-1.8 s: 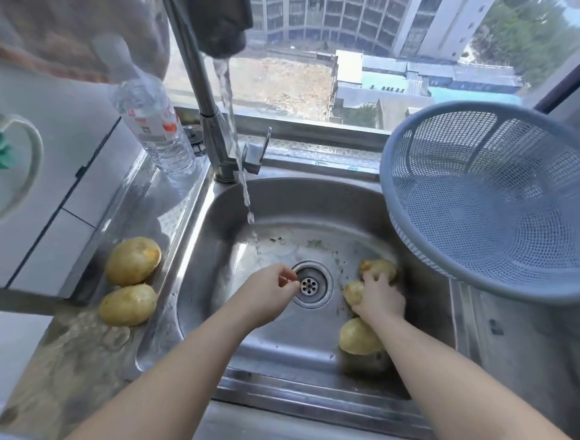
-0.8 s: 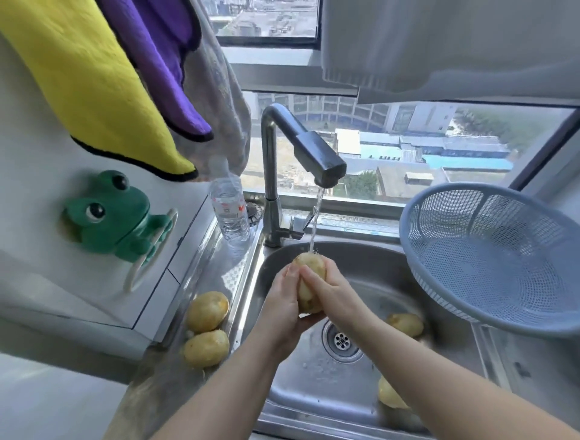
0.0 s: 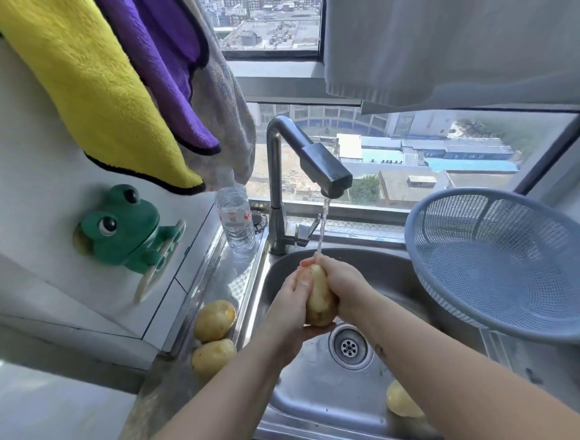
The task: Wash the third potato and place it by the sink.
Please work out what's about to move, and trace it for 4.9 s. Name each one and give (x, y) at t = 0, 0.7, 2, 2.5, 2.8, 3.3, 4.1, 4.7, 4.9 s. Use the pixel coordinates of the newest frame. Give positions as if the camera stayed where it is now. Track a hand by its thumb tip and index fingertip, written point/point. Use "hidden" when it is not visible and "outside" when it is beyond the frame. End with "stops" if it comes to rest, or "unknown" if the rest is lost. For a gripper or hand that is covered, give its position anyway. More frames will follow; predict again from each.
yellow oval potato: (319, 295) (321, 281) (311, 280) (323, 278) (329, 280) (330, 278) (322, 275) (323, 275) (331, 274)
left hand: (307, 269)/(317, 263) (323, 268)/(332, 261) (315, 258)/(337, 280) (334, 276)/(323, 252) (318, 259)/(329, 252) (323, 251)/(331, 255) (311, 249)/(325, 254) (318, 258)/(323, 246) (334, 264)/(319, 244)
right hand: (311, 254)/(298, 265) (318, 243)/(303, 251) (315, 242)/(300, 257) (338, 249)/(324, 266) (341, 251)/(326, 266) (347, 250)/(334, 261) (329, 253)/(321, 247) (327, 247)/(317, 254) (348, 244)/(328, 254)

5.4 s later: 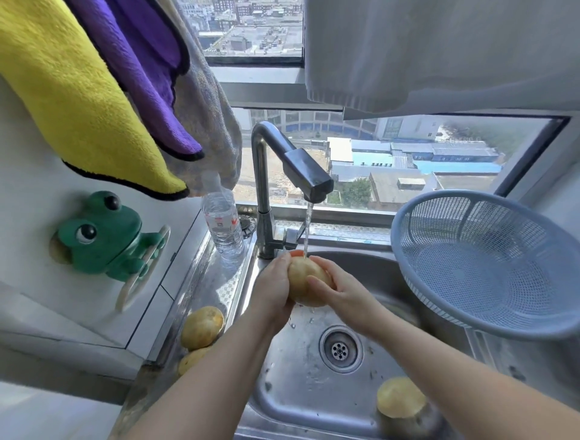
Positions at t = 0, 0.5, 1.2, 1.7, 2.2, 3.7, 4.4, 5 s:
yellow oval potato: (308, 281) (312, 283) (316, 274) (321, 270) (324, 272) (313, 267) (308, 258) (309, 261)
left hand: (289, 252)/(303, 252) (298, 257)/(311, 258) (304, 247)/(314, 247) (311, 248)/(315, 242) (313, 255)/(320, 237) (303, 242)/(304, 233) (286, 239)/(299, 230) (326, 258)/(294, 227)
right hand: (302, 278)/(305, 257) (296, 300)/(305, 266) (298, 295)/(308, 251) (301, 291)/(309, 248) (310, 278)/(304, 252) (310, 242)/(305, 238) (293, 266)/(312, 228) (323, 240)/(298, 254)

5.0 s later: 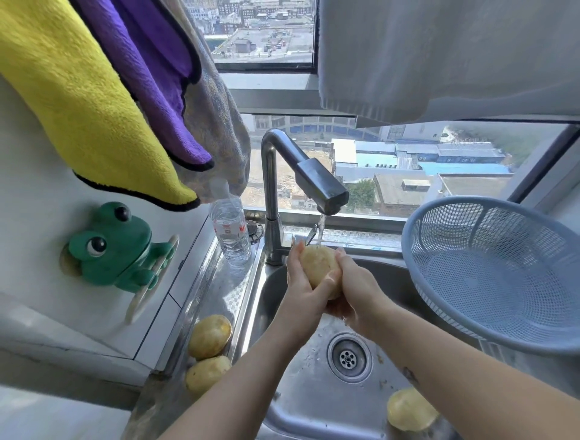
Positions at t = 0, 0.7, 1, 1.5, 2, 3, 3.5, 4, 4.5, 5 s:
left hand: (337, 269)/(304, 236) (299, 252)/(306, 236) (291, 251)/(303, 243) (296, 244)/(307, 241) (293, 244)/(306, 235) (295, 241)/(322, 249) (295, 239)/(320, 246) (305, 242)/(328, 244) (308, 244)/(327, 249) (308, 238)/(329, 248)
right hand: (334, 249)/(308, 263) (305, 256)/(305, 249) (301, 270)/(305, 247) (305, 274)/(300, 254) (306, 271)/(303, 241) (300, 289)/(301, 231) (309, 244)/(295, 234) (305, 248)/(306, 235) (317, 235)/(297, 243) (296, 262)/(307, 234)

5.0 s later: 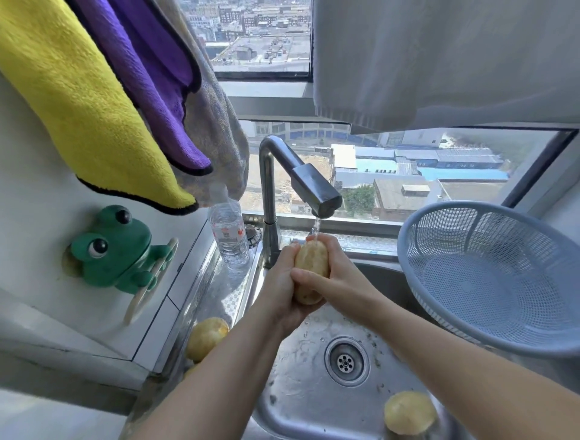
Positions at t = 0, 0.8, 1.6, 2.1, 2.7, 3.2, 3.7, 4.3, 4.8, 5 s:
yellow oval potato: (311, 272) (304, 281) (314, 271) (306, 276) (312, 279) (312, 277) (311, 273) (299, 279) (314, 277) (308, 277)
left hand: (304, 241)/(325, 251) (297, 246)/(323, 263) (306, 249)/(327, 261) (296, 260)/(320, 275) (303, 255)/(326, 271) (305, 249)/(326, 274) (307, 250)/(332, 283) (292, 255)/(327, 281) (303, 254)/(318, 265) (290, 254)/(307, 271)
right hand: (292, 264)/(303, 237) (291, 277)/(294, 248) (299, 256)/(306, 240) (311, 241)/(294, 245) (306, 244)/(301, 245) (313, 250)/(302, 245) (298, 279)/(302, 243) (303, 247)/(289, 249) (315, 241)/(304, 248) (314, 250)/(297, 246)

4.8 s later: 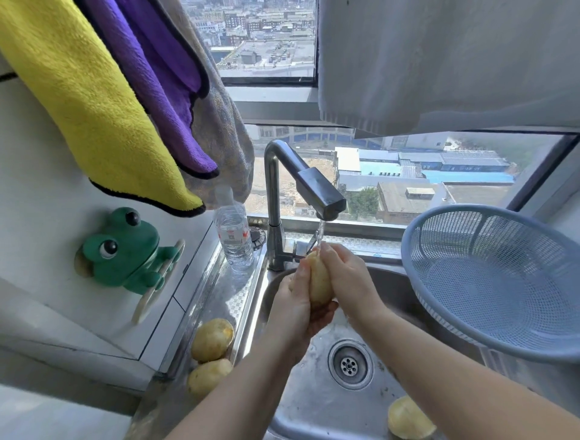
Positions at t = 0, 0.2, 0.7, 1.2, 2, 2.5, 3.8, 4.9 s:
left hand: (307, 256)/(322, 267) (295, 257)/(311, 273) (299, 257)/(317, 275) (301, 254)/(313, 264) (299, 252)/(315, 277) (312, 258)/(325, 282) (300, 253)/(324, 286) (311, 258)/(324, 287)
right hand: (319, 244)/(308, 251) (318, 252)/(301, 248) (307, 266)/(306, 250) (317, 238)/(304, 247) (312, 259)/(300, 252) (304, 248)/(300, 264) (307, 265)/(292, 252) (287, 284)/(294, 251)

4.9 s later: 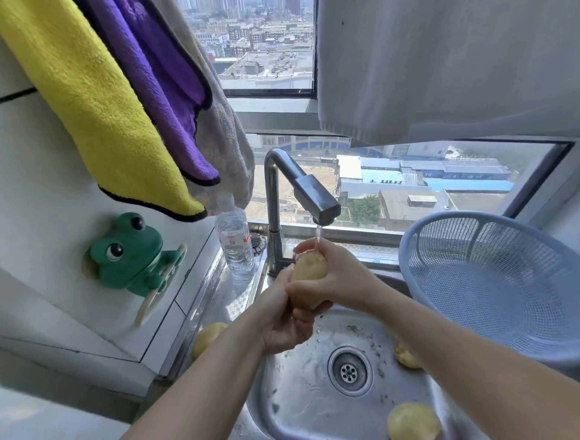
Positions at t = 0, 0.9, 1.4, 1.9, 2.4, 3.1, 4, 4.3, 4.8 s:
yellow oval potato: (310, 279) (304, 281) (314, 280) (315, 284) (315, 278) (328, 266) (338, 283) (328, 281) (311, 280)
left hand: (309, 262)/(322, 290) (278, 259)/(316, 292) (289, 257)/(313, 285) (297, 259)/(333, 303) (302, 258)/(336, 297) (338, 278)/(324, 281) (329, 257)/(342, 248) (338, 264)/(336, 250) (300, 261)/(316, 261)
right hand: (285, 287)/(292, 255) (306, 267)/(294, 250) (314, 245)/(299, 253) (304, 240)/(299, 252) (308, 257)/(301, 248) (351, 238)/(325, 261) (331, 265)/(317, 286) (317, 264)/(303, 287) (315, 253)/(306, 258)

